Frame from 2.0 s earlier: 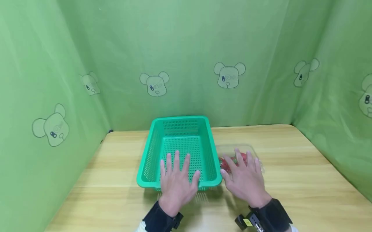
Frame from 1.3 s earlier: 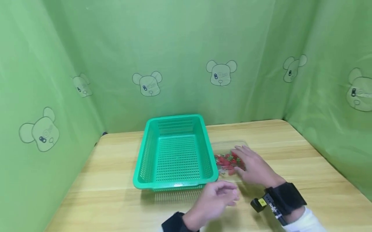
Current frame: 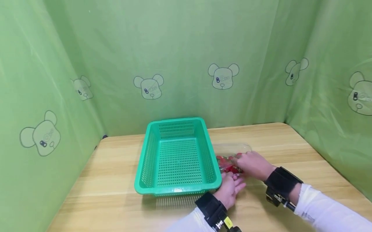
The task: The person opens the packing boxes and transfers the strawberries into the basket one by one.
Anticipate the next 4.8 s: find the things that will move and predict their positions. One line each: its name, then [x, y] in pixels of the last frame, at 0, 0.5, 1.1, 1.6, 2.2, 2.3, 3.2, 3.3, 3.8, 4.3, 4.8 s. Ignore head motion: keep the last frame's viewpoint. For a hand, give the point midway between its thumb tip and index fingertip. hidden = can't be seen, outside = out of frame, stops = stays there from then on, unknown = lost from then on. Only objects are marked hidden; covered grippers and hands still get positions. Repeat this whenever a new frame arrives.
clear plastic clamshell box: [232, 158] [234, 153] stops
left hand: [241, 172] [246, 171] [249, 172] [265, 202] [196, 174] [182, 166] [154, 167] stops
right hand: [245, 163] [249, 133] [246, 118] [250, 133] [257, 156] [261, 156] [253, 146] [251, 149] [249, 155] stops

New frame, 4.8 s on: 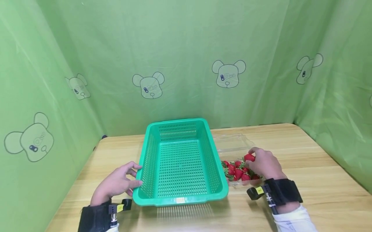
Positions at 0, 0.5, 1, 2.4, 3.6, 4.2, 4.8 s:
large red strawberry: [249, 158] [249, 154] [247, 152] [239, 152] [224, 158] [217, 162] [212, 167]
right hand: [255, 158] [254, 153] [253, 151] [245, 150] [229, 158] [222, 162] [218, 166]

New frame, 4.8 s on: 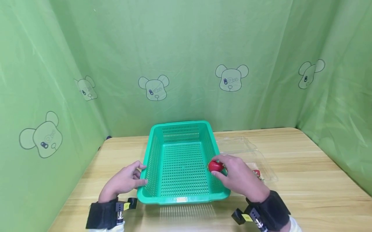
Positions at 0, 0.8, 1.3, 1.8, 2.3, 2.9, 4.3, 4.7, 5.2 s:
large red strawberry: [215, 167] [196, 190] stops
right hand: [220, 167] [223, 163] [232, 158] [236, 158] [240, 160] [244, 169] stops

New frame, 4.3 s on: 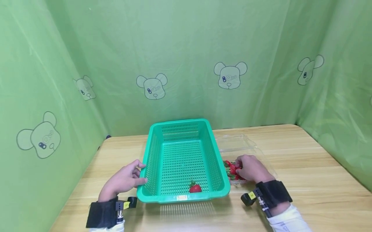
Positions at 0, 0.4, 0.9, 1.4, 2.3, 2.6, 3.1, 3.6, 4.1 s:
right hand: [245, 169] [245, 169] [245, 167] [245, 164] [244, 160] [244, 159] [244, 158] [243, 158] [239, 158]

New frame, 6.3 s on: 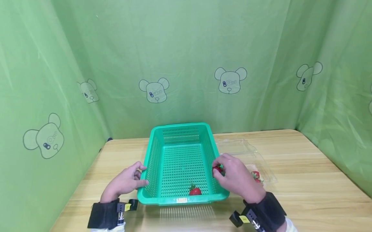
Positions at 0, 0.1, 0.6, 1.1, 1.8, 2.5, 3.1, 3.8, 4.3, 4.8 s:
small red strawberry: [218, 169] [217, 170] [204, 176] stops
right hand: [222, 168] [221, 169] [225, 163] [233, 159] [238, 169] [239, 174] [239, 172] [241, 165] [236, 173] [237, 166]

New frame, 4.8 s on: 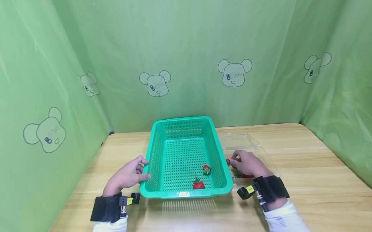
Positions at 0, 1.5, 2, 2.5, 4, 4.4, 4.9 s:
small red strawberry: [236, 161] [234, 153] [234, 152] [231, 152] [222, 154] [220, 156] [217, 158]
right hand: [240, 161] [239, 150] [239, 149] [236, 149] [227, 153] [225, 155] [223, 157]

